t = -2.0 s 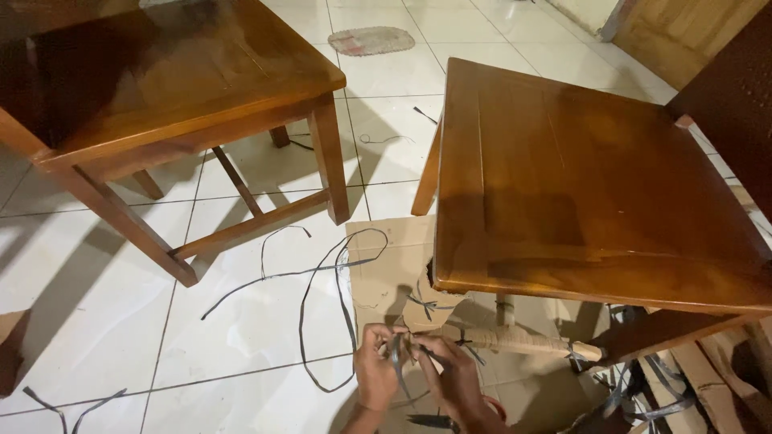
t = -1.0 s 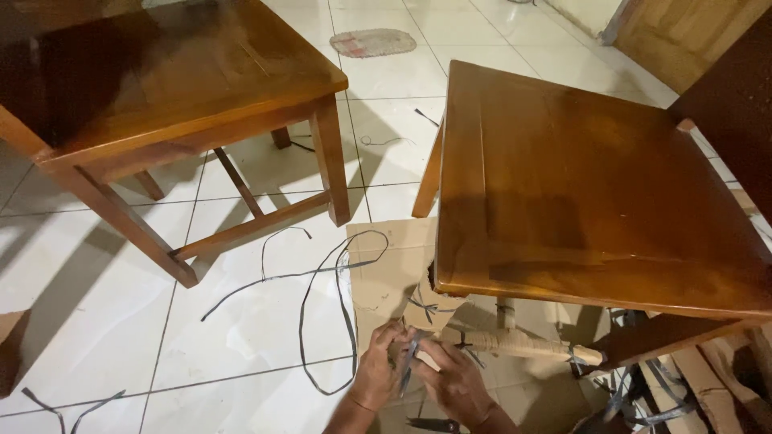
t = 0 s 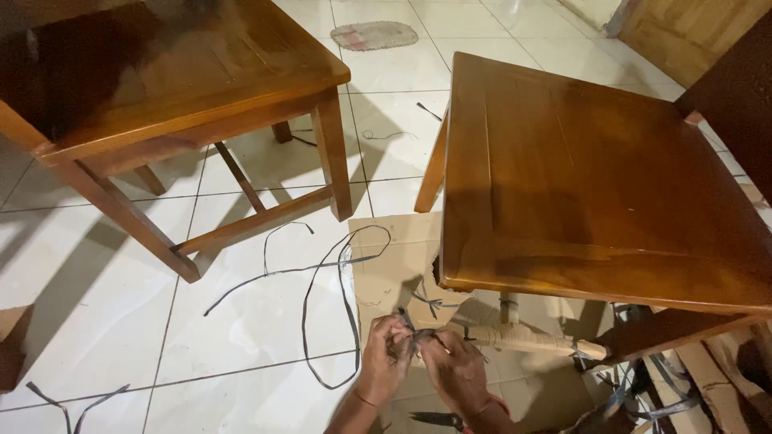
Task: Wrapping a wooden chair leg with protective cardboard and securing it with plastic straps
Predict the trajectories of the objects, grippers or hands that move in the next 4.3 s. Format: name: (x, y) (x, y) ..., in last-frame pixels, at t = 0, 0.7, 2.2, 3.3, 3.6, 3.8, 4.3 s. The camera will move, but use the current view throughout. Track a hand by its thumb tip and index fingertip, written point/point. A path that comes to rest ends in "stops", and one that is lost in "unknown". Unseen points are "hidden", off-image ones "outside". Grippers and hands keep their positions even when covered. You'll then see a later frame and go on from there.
short black plastic strap: (411, 338) (413, 338) (414, 353) (407, 341) stops
left hand: (405, 339)/(400, 319) (409, 347)/(411, 339) (414, 336)/(420, 341) (410, 336)/(415, 342) (406, 339)/(408, 352) stops
right hand: (424, 348)/(428, 350) (421, 344)/(418, 345) (421, 374)/(423, 374) unknown

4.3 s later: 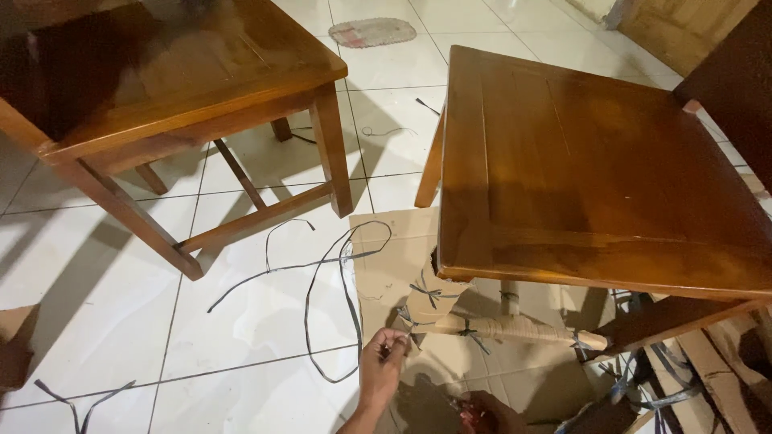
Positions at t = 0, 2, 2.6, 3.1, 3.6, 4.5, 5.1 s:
short black plastic strap: (404, 336) (395, 385) (441, 371) (447, 375) (424, 360) (426, 344) (429, 354)
left hand: (402, 342)/(408, 340) (390, 354)/(389, 348) (405, 353)/(397, 310) (426, 354)/(410, 303) (425, 349)/(408, 309) (417, 346)/(410, 313) (426, 345)/(414, 316)
right hand: (476, 422)/(464, 400) (450, 397)/(445, 384) (461, 415)/(446, 390) (465, 419)/(461, 409) (416, 371)/(425, 362) (431, 347)/(429, 353) (427, 360)/(421, 363)

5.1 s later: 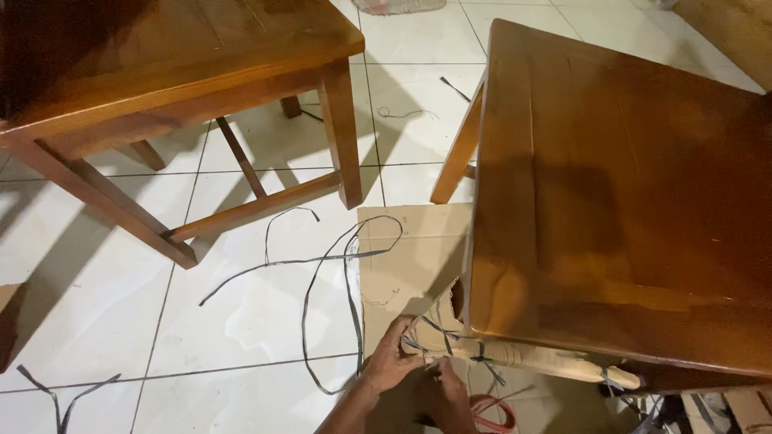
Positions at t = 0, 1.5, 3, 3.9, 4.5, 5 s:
short black plastic strap: (434, 362) (443, 365) (437, 360) (438, 359) (433, 359) (410, 356)
left hand: (432, 357)/(422, 323) (444, 357)/(422, 322) (449, 353)/(417, 309) (444, 353)/(418, 327) (434, 354)/(421, 319) (417, 359)/(411, 319)
right hand: (432, 369)/(425, 370) (455, 367)/(453, 365) (457, 356)/(446, 338) (454, 357)/(446, 358) (450, 368)/(446, 354) (417, 369)/(408, 360)

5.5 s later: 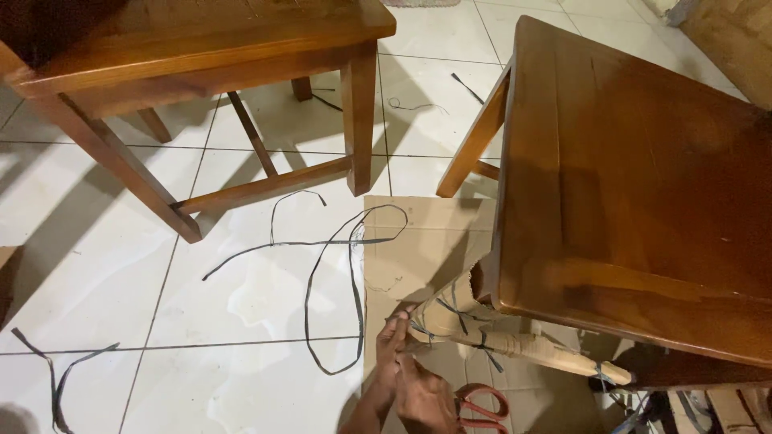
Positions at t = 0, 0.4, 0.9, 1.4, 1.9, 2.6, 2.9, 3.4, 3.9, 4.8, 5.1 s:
short black plastic strap: (402, 341) (398, 338) (402, 348) (408, 347) (416, 348) (418, 346) (416, 347) (415, 349) (415, 347) (412, 346) (409, 344)
left hand: (404, 319)/(411, 316) (390, 330)/(405, 319) (396, 344)/(412, 338) (400, 342)/(415, 343) (401, 352)/(411, 360) (407, 356)/(424, 360) (410, 356)/(425, 353) (416, 355)/(428, 353) (414, 352)/(428, 348) (414, 342)/(426, 340) (410, 344)/(423, 342)
right hand: (400, 378)/(399, 359) (403, 371)/(404, 356) (413, 375)/(413, 371) (438, 393)/(430, 377) (460, 377)/(457, 364) (453, 348)/(454, 348) (447, 367)/(436, 368) (433, 367)/(420, 366) (442, 376)/(432, 371) (425, 380)/(411, 371) (420, 376)/(407, 368)

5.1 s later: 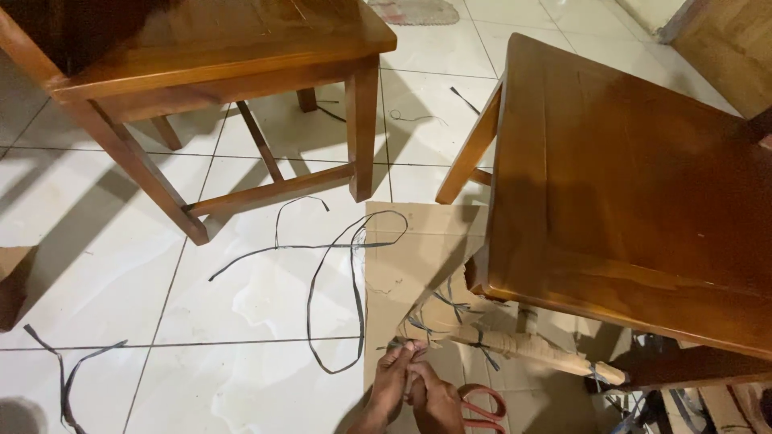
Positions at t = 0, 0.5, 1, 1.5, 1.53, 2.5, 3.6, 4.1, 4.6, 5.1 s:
left hand: (410, 346)/(423, 344) (412, 351)/(425, 351) (420, 354)/(430, 355) (419, 362)/(428, 360) (419, 363)/(426, 362) (406, 359)/(403, 353) (396, 359)/(401, 357) (403, 350)/(405, 348) (405, 340)/(412, 346) (409, 345)/(414, 345)
right hand: (420, 376)/(407, 368) (443, 389)/(436, 372) (421, 396)/(413, 371) (424, 363)/(409, 349) (426, 359)/(410, 347) (427, 352)/(419, 348) (428, 367)/(424, 365) (423, 359)/(421, 352) (426, 355)/(422, 353) (421, 352)/(424, 351)

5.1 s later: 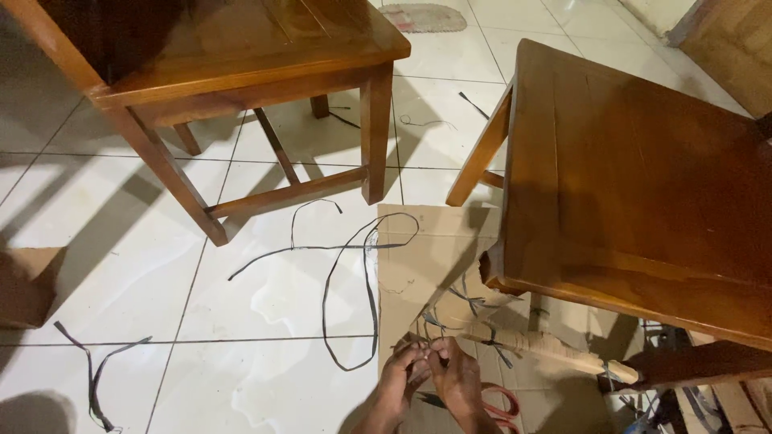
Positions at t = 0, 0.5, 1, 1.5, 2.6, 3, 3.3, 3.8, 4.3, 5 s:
left hand: (419, 344)/(424, 344) (420, 357)/(425, 345) (408, 329)/(405, 341) (404, 320)/(413, 320) (406, 330)/(409, 333) (411, 322)/(411, 328) (412, 319)/(411, 328) (404, 321)/(409, 329) (413, 342)/(415, 351) (420, 352)/(422, 357)
right hand: (431, 351)/(434, 350) (434, 357)/(431, 353) (445, 361)/(441, 360) (437, 363)/(432, 347) (439, 371)/(433, 361) (442, 367)/(435, 360) (441, 366)/(437, 363) (444, 370)/(433, 362) (429, 387)/(425, 344) (428, 375)/(415, 354)

